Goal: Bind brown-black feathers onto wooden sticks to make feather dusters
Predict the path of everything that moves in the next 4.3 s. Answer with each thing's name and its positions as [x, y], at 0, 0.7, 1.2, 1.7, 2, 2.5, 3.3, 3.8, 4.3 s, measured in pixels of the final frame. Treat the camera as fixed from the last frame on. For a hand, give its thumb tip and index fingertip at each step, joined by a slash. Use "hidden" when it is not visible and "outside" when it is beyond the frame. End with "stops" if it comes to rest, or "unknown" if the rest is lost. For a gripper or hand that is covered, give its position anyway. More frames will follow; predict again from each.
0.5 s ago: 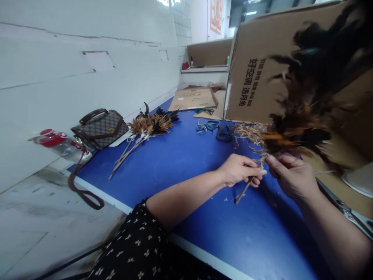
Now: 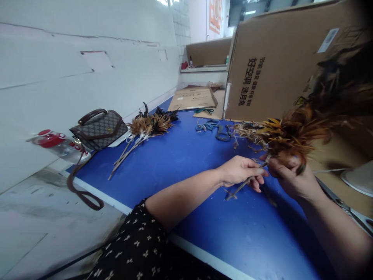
brown-black feather duster on wooden stick: [303, 124] [294, 121] [290, 117] [299, 117] [297, 116] [305, 115] [303, 120] [294, 113] [299, 120]
left hand: [277, 172]/[267, 177] [277, 168]/[266, 174] [276, 169]/[252, 168] [277, 169]/[261, 172] [277, 171]/[254, 168] [278, 170]/[257, 170] [277, 169]/[256, 169] [275, 169]/[263, 172] [278, 167]/[254, 166]
right hand: [268, 161]/[269, 166] [268, 156]/[271, 165] [262, 159]/[261, 160] stops

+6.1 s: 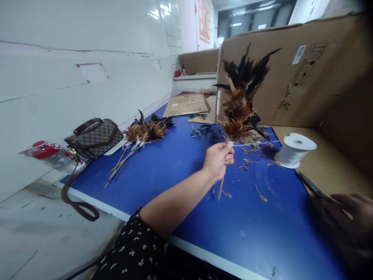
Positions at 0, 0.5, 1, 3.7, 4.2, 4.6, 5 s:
brown-black feather duster on wooden stick: [239, 109] [225, 109] [224, 108] [265, 139] [311, 236] [287, 149] [278, 151]
large metal scissors: hidden hidden [288, 163] [317, 203] stops
left hand: [236, 140]/[231, 150] [227, 137]/[224, 145] [228, 136]/[225, 147] [236, 171]/[233, 174] [253, 198]/[264, 192] [245, 161]/[246, 151] [239, 171]/[248, 167]

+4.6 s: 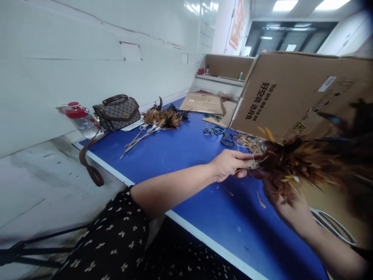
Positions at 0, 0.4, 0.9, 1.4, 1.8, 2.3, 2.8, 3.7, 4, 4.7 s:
brown-black feather duster on wooden stick: [303, 162] [289, 165] [285, 166] [283, 166] [280, 159] [284, 162] [281, 162] [256, 143] [227, 134] [209, 134]
large metal scissors: [326, 221] [326, 221] [326, 221] [326, 221] [326, 221] [326, 221] [326, 221] [326, 221] [326, 221] [310, 203]
left hand: [262, 164]/[261, 157] [247, 174]/[256, 173] [246, 171]/[249, 175] [245, 172]/[247, 178] [243, 167]/[245, 169] [246, 170]/[246, 171] [248, 175]/[244, 173] [242, 163]/[231, 170] [221, 157]/[214, 163] [204, 161]/[199, 166]

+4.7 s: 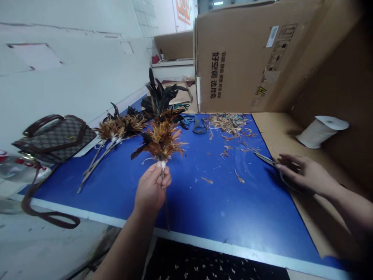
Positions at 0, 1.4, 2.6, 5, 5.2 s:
brown-black feather duster on wooden stick: [161, 131] hidden hidden [252, 138] [256, 123]
large metal scissors: [277, 166] hidden hidden [304, 174] [304, 174]
left hand: [165, 163]/[163, 169] [178, 271]/[195, 260] [179, 263]/[194, 263] [209, 175]/[209, 157] [206, 171]/[205, 156]

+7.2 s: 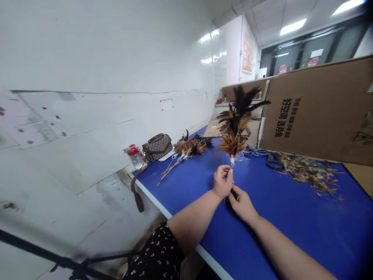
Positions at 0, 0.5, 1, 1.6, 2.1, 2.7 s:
brown-black feather duster on wooden stick: [235, 131] [243, 130] [249, 122] [345, 116] [360, 127] [365, 137]
left hand: [232, 170]/[229, 169] [233, 170]/[231, 165] [247, 136]/[239, 130] [320, 149]/[307, 143] [327, 159]/[321, 153] [324, 164]/[334, 151]
right hand: [226, 192]/[222, 190] [225, 190]/[227, 193] [233, 188]/[233, 190] [338, 149]/[331, 142] [337, 152]/[343, 137] [343, 154]/[343, 140]

